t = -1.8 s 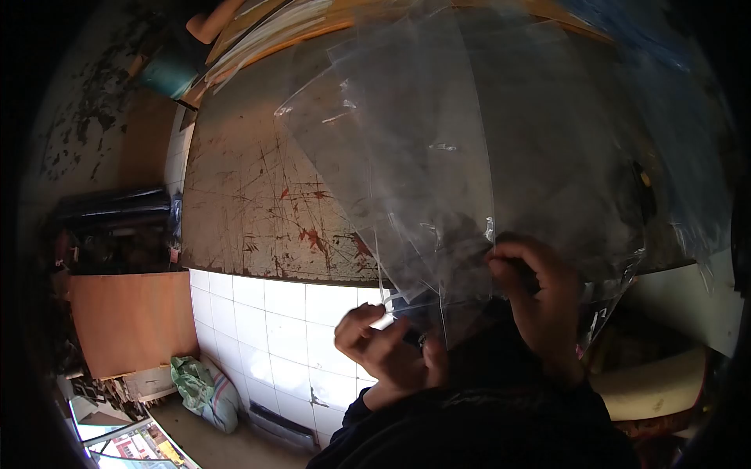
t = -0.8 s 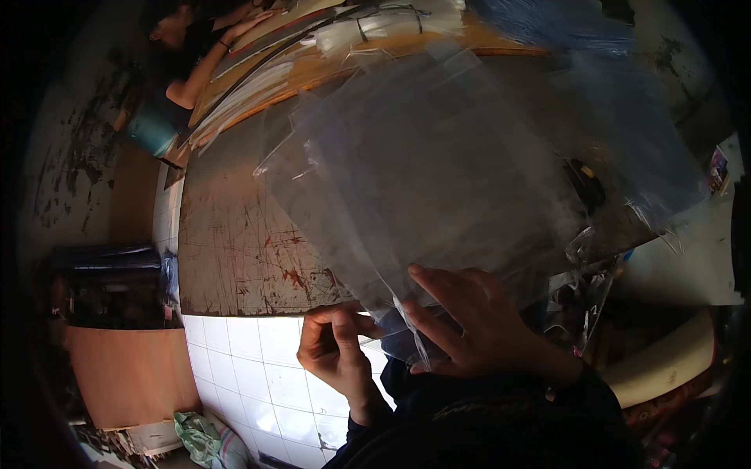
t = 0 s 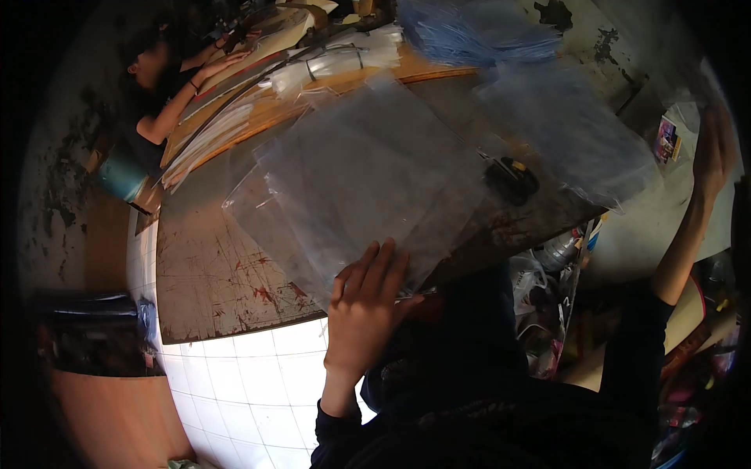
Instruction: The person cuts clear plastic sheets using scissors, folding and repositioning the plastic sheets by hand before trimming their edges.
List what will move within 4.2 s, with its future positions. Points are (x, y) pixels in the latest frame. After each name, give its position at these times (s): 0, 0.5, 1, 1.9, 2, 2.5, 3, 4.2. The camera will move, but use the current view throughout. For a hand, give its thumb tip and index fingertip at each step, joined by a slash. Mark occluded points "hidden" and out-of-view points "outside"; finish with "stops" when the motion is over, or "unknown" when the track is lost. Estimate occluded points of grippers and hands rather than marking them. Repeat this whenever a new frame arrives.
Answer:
clear plastic sheet: (364, 182) (364, 182) (372, 184) (382, 191) (377, 183) (385, 177) (384, 180) (383, 174)
left hand: (413, 300)/(403, 253) (380, 315)/(376, 255) (377, 275)/(294, 237) (446, 255)/(458, 212) (455, 261)/(464, 219) (438, 248)/(444, 219) (447, 212)/(440, 192) (450, 237)/(442, 193)
right hand: (686, 120)/(681, 91) (583, 233)/(571, 199) (385, 307)/(375, 256) (437, 249)/(426, 222) (439, 255)/(431, 228) (451, 232)/(439, 209) (445, 231)/(446, 199) (464, 218)/(467, 200)

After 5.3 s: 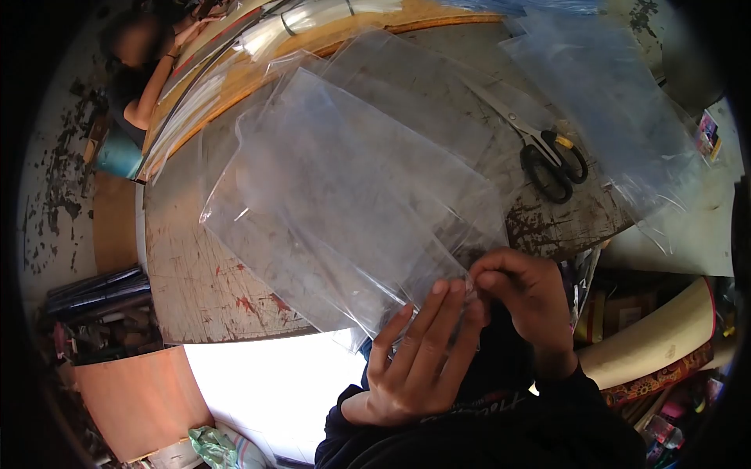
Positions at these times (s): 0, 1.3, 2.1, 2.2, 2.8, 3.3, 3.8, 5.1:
black and yellow handled scissors: (529, 135) (581, 255) (532, 316) (533, 315) (534, 317) (534, 318) (539, 321) (513, 145)
clear plastic sheet: (364, 205) (359, 190) (361, 199) (360, 199) (359, 198) (358, 199) (356, 201) (350, 207)
left hand: (455, 319)/(472, 307) (462, 267)/(454, 269) (460, 256)/(456, 262) (462, 256)/(455, 262) (463, 253)/(458, 262) (463, 253)/(461, 258) (462, 257)/(457, 260) (479, 246)/(483, 237)
right hand: (474, 280)/(466, 279) (600, 311)/(558, 256) (510, 355)/(540, 317) (511, 355)/(540, 316) (516, 361)/(537, 321) (517, 362)/(537, 325) (531, 376)/(537, 329) (541, 185)/(541, 147)

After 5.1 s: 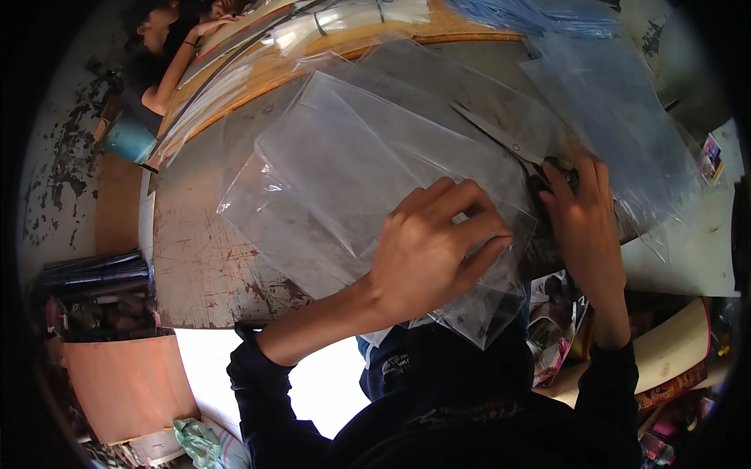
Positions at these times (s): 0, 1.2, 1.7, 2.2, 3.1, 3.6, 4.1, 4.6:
black and yellow handled scissors: (526, 157) (538, 155) (538, 155) (538, 155) (535, 151) (546, 160) (567, 180) (562, 301)
clear plastic sheet: (375, 199) (424, 230) (420, 232) (408, 222) (412, 252) (409, 233) (406, 246) (402, 246)
left hand: (494, 244)/(498, 235) (105, 154)/(100, 161) (292, 119)/(285, 107) (361, 124)/(356, 115) (456, 240)/(465, 220) (476, 245)/(478, 238) (473, 236)/(474, 230) (474, 236)/(468, 230)
right hand: (550, 195)/(553, 159) (554, 299)/(562, 286) (493, 239)/(497, 197) (506, 219)/(498, 217) (558, 193)/(554, 172) (566, 204)/(559, 158) (585, 209)/(580, 162) (558, 341)/(573, 302)

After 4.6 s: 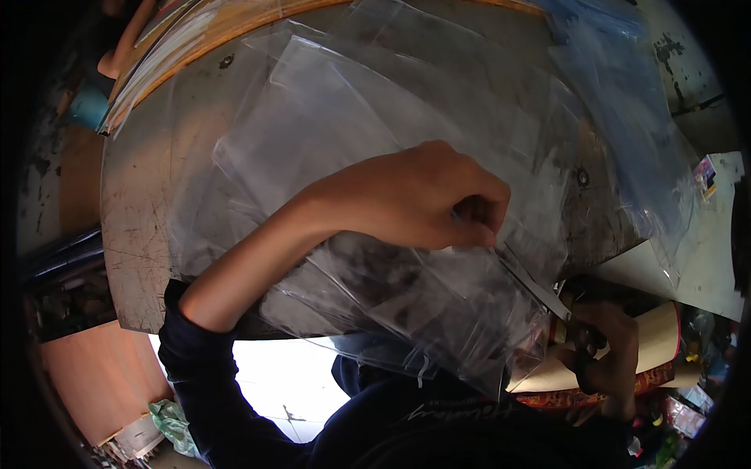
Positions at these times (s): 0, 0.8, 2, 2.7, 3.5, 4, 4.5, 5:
clear plastic sheet: (393, 246) (390, 251) (394, 251) (389, 248) (391, 247) (390, 237) (385, 232) (384, 232)
left hand: (486, 241)/(478, 232) (484, 231)/(477, 228) (480, 232)/(483, 228) (489, 223)/(492, 227) (489, 222)/(492, 226) (462, 217)/(459, 204) stops
right hand: (555, 355)/(575, 316) (552, 352)/(572, 320) (557, 371)/(565, 328) (551, 362)/(553, 317) (545, 362)/(558, 322) (554, 369)/(559, 333) (542, 366)/(547, 329) (538, 357)/(543, 327)

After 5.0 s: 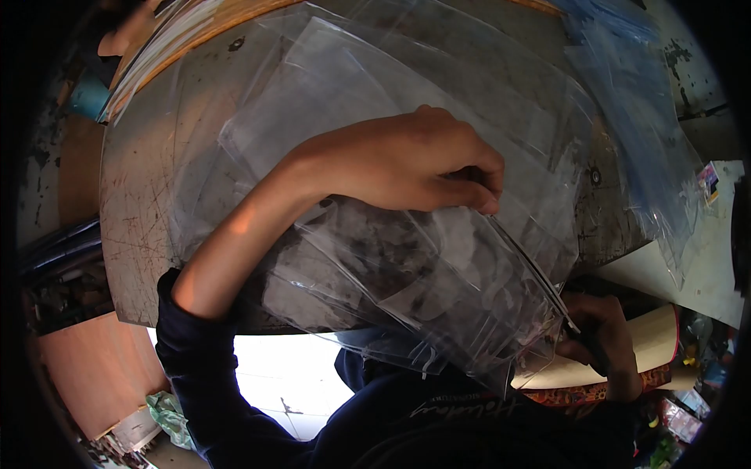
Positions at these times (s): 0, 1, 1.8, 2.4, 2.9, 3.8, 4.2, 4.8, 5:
black and yellow handled scissors: (557, 303) (555, 313) (557, 307) (576, 295) (549, 172) (551, 156) stops
clear plastic sheet: (401, 223) (402, 223) (399, 222) (402, 225) (416, 237) (404, 280) (404, 250) (402, 253) (397, 244)
left hand: (486, 210)/(477, 199) (480, 211)/(481, 202) (475, 213)/(480, 205) (476, 216)/(484, 207) (487, 223)/(498, 212) outside (61, 171)/(56, 162) (329, 139)/(321, 87) (351, 152)/(346, 82)
right hand: (549, 355)/(554, 324) (550, 370)/(551, 339) (543, 369)/(551, 327) (561, 357)/(566, 317) (574, 230)/(588, 187) (517, 357)/(533, 343) (532, 329)/(547, 308) (462, 218)/(469, 207) (471, 195)/(465, 203)

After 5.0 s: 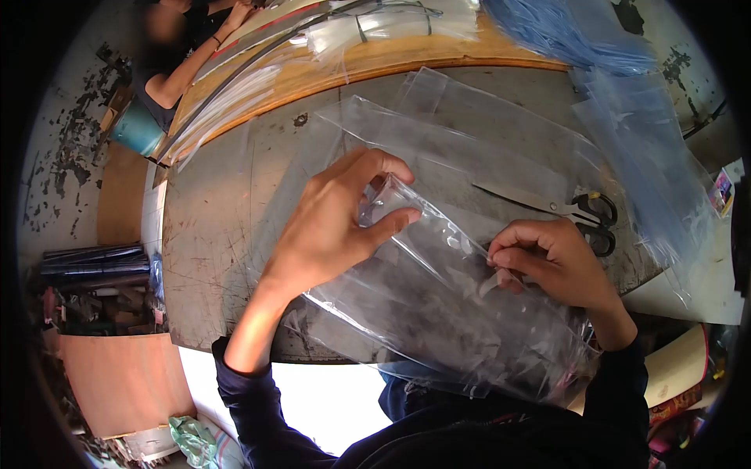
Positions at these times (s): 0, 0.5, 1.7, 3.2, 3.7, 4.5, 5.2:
black and yellow handled scissors: (561, 211) (543, 212) (573, 336) (585, 304) (534, 258) (549, 278) (549, 278)
clear plastic sheet: (446, 293) (456, 311) (442, 310) (444, 315) (464, 324) (463, 332) (464, 349)
left hand: (413, 228)/(407, 174) (467, 281)/(467, 266) (476, 278)/(470, 278) (476, 282)/(472, 278) (473, 281)/(480, 277) (138, 179)/(138, 187) (412, 269)/(416, 244)
right hand: (497, 256)/(494, 262) (544, 223)/(536, 209) (570, 389)/(574, 345) (575, 360)/(584, 314) (544, 312)/(560, 270) (517, 354)/(524, 341) (514, 359)/(517, 346)

